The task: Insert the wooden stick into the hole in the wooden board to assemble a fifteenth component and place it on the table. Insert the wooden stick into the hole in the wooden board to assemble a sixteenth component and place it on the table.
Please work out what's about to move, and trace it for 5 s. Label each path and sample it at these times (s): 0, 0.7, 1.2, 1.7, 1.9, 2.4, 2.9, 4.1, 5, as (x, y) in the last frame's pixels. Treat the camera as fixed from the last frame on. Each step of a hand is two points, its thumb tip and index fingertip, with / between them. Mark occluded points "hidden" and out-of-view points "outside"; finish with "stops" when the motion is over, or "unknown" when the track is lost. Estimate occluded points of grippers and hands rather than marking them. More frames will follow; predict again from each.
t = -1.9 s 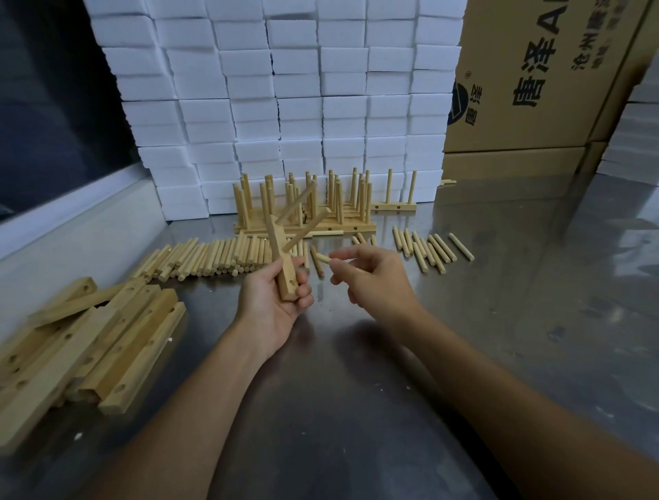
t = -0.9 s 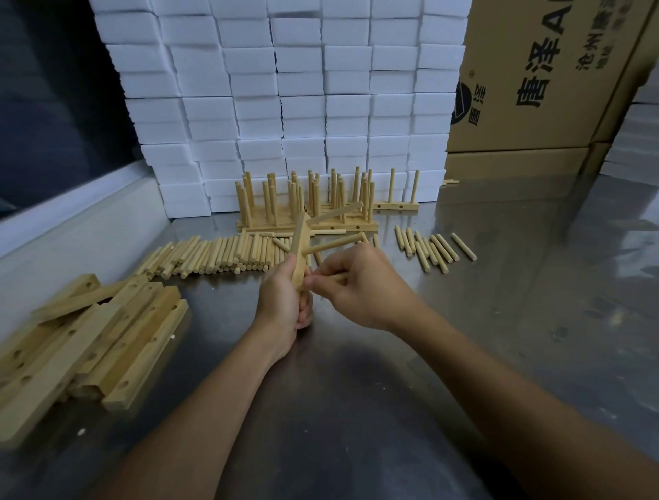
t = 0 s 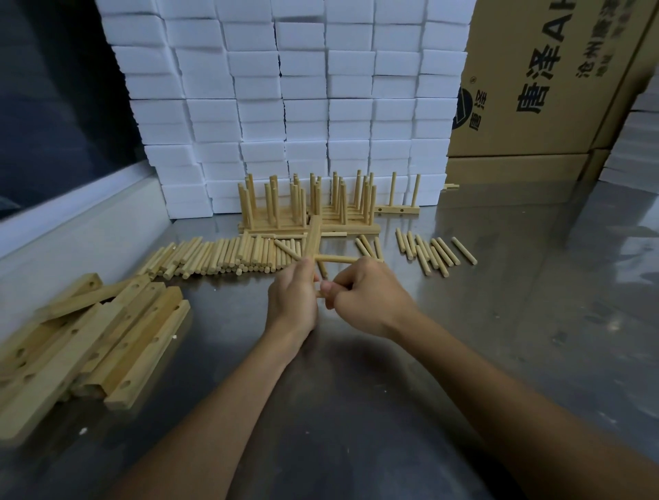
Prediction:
wooden board with two pegs: (311, 250) (304, 258) (305, 261) (340, 258) (385, 231) (403, 217) stops
light wooden stick: (323, 294) (357, 265) (365, 249) (392, 229) (435, 209) (434, 195) (422, 195) stops
left hand: (308, 256)/(317, 283) (317, 261)/(325, 266) (307, 253)/(313, 258) (302, 259)/(285, 253) (328, 285)/(325, 284) (335, 267)/(322, 283) (337, 266)/(323, 281) (337, 282)/(327, 294) (240, 286)/(228, 293)
right hand: (324, 280)/(337, 308) (349, 257)/(360, 259) (342, 273)/(342, 284) (376, 259)/(375, 264) (418, 233)/(416, 242) (427, 217)/(433, 220) (426, 218)/(426, 214) (364, 268)/(359, 268) (357, 277)/(351, 278)

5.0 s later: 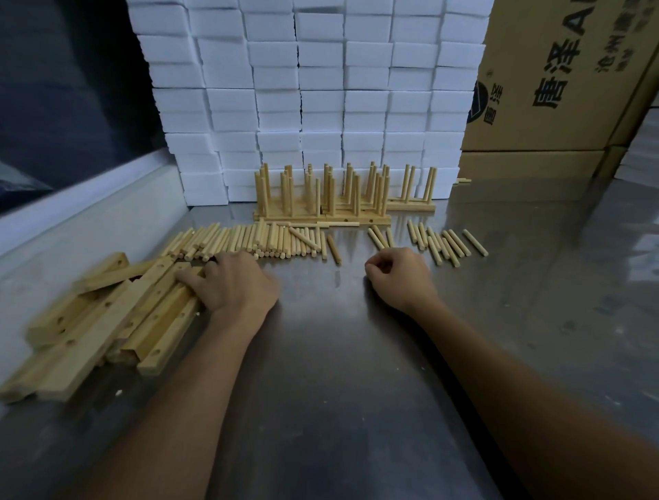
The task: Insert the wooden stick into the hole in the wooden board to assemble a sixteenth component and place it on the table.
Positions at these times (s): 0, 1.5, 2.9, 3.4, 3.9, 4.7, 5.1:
wooden board with three holes: (162, 321) (323, 243) (289, 260) (289, 262) (277, 267) (280, 272) (285, 273)
darker wooden stick: (334, 248) (334, 248) (334, 248) (333, 247) (343, 240) (336, 245) (333, 252)
left hand: (257, 269)/(247, 276) (322, 217)/(314, 206) (286, 239)/(301, 240) (290, 239)/(297, 238) (308, 246)/(301, 246) (311, 251)/(315, 251) (312, 251)/(310, 253)
right hand: (370, 264)/(364, 265) (318, 260)/(316, 259) (356, 258)/(348, 261) (335, 255)/(343, 262) (374, 238)/(370, 248) (363, 225)/(348, 234) (348, 246)/(349, 250)

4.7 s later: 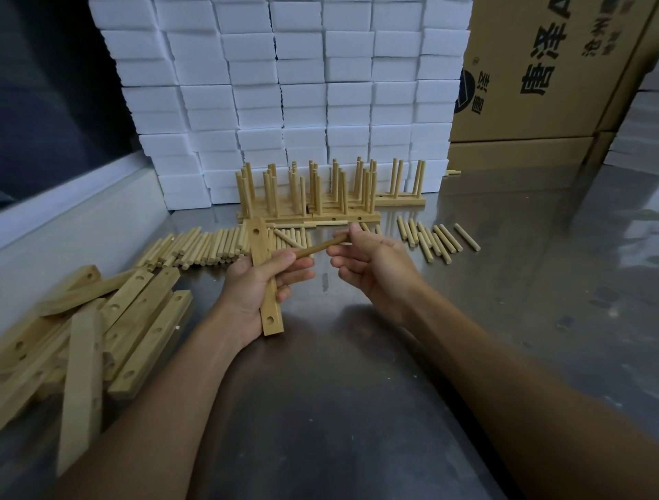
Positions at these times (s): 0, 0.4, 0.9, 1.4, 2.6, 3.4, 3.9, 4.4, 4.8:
wooden board with three holes: (265, 277) (269, 278) (284, 273) (286, 276) (290, 266) (266, 272) stops
darker wooden stick: (321, 246) (319, 255) (320, 244) (318, 239) (319, 251) (285, 216) (265, 207) (273, 209) (272, 208)
light wooden stick: (309, 248) (309, 248) (309, 248) (309, 248) (309, 248) (309, 248) (309, 248) (311, 243) (325, 246)
left hand: (294, 255)/(299, 254) (295, 255)/(294, 257) (286, 236)/(302, 234) (289, 240)/(307, 233) (299, 246)/(307, 223) (270, 254)/(277, 258) (260, 252)/(275, 252) (266, 255)/(278, 255) (291, 251)/(284, 252)
right hand: (348, 225)/(332, 236) (333, 248)/(335, 252) (334, 237)/(323, 234) (325, 243)/(326, 240) (324, 239)/(320, 265) (341, 243)/(340, 263) (311, 263)/(327, 272) (316, 252)/(327, 261) (357, 240)/(353, 250)

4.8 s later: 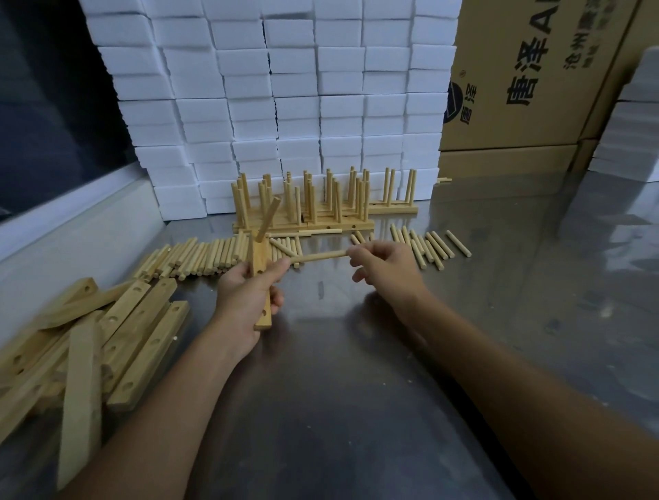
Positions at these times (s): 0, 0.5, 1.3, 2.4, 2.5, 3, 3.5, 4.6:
wooden board with three holes: (261, 280) (262, 284) (271, 281) (307, 270) (308, 271) (313, 267) (316, 267) (314, 277)
darker wooden stick: (268, 219) (265, 219) (283, 221) (316, 213) (324, 217) (343, 223) (347, 226) (327, 220)
light wooden stick: (320, 256) (318, 265) (330, 256) (338, 254) (341, 254) (340, 263) (344, 264) (335, 250)
left hand: (287, 260)/(280, 262) (286, 265)/(286, 262) (274, 280)/(286, 266) (312, 274)/(323, 268) (313, 275)/(323, 268) (318, 279)/(331, 272) (318, 280)/(332, 269) (312, 268)/(334, 263)
right hand: (351, 248)/(347, 258) (344, 258)/(340, 265) (335, 255)/(324, 255) (329, 253)/(327, 252) (325, 257)/(325, 256) (322, 264)/(328, 263) (326, 267)/(330, 265) (322, 256)/(322, 264)

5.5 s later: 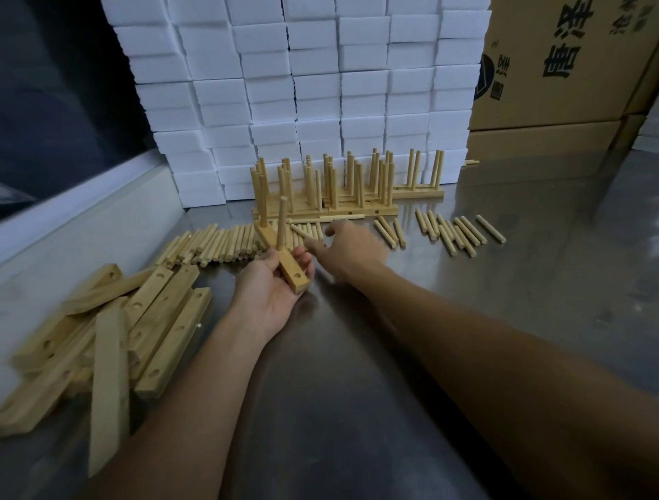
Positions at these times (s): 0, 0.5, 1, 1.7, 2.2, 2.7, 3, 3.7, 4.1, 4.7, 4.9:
wooden board with three holes: (282, 257) (282, 256) (295, 256) (303, 258) (306, 261) (309, 264) (309, 261) (306, 252) (315, 259) (441, 208) (446, 201)
darker wooden stick: (263, 204) (260, 203) (284, 198) (298, 197) (306, 199) (308, 201) (315, 201) (299, 198) (286, 216) (418, 176) (422, 174)
light wooden stick: (281, 224) (278, 221) (293, 219) (307, 221) (310, 224) (310, 228) (319, 228) (321, 223) (328, 223) (451, 181) (449, 174)
light wooden stick: (305, 235) (337, 219) (398, 215) (369, 217) (343, 256) (330, 252) (325, 253) (346, 251) (372, 233) (488, 185) (481, 174)
left hand: (278, 249)/(293, 244) (276, 247)/(294, 244) (286, 245)/(304, 249) (295, 247)/(314, 252) (296, 248)/(331, 255) (300, 254)/(327, 249) (300, 256)/(322, 251) (301, 255)/(332, 255) (301, 253)/(307, 243) (314, 270)/(321, 272) (324, 264)/(323, 266)
right hand: (306, 236)/(325, 238) (343, 223)/(348, 221) (403, 204)/(384, 207) (372, 230)/(366, 221) (335, 252)/(326, 267) (315, 261)/(318, 270) (304, 258)/(322, 277) (313, 278)/(319, 264) (353, 262)/(351, 253) (481, 218)/(473, 218) (480, 204)/(478, 202)

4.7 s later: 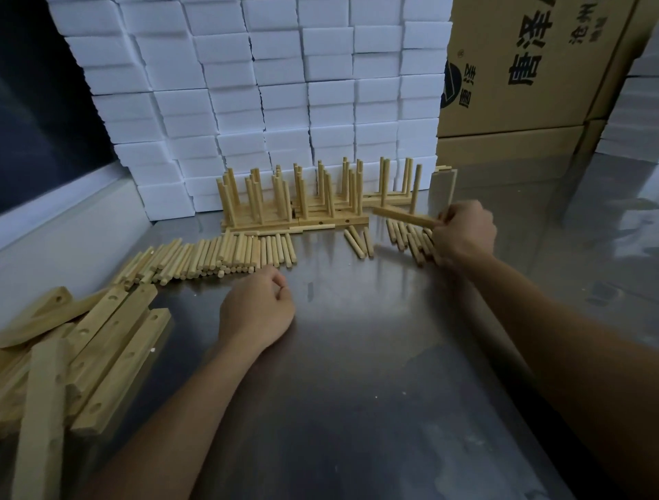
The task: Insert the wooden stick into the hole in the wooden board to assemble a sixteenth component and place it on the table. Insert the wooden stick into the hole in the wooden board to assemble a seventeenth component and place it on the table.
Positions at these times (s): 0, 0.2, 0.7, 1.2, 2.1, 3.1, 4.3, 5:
wooden board with three holes: (408, 218) (414, 209) (387, 208) (389, 207) (391, 212) stops
light wooden stick: (416, 190) (416, 183) (389, 185) stops
light wooden stick: (451, 194) (446, 182) (416, 183) (415, 181) (415, 188) stops
wooden board with three holes: (110, 337) (110, 337) (110, 337) (110, 337) (110, 337) (121, 341) (320, 292) (253, 262)
left hand: (279, 285)/(285, 287) (288, 278)/(288, 280) (288, 277)/(289, 277) (286, 278)/(288, 276) (242, 276)/(238, 282) (184, 303)/(180, 288) (316, 284)/(326, 283) (257, 266)/(263, 255)
right hand: (446, 226)/(439, 227) (447, 212)/(445, 210) (413, 208)/(418, 201) (418, 199)/(419, 194) (389, 261)/(382, 258) (374, 274)/(367, 270) (356, 241)/(334, 259) (310, 281)/(324, 257)

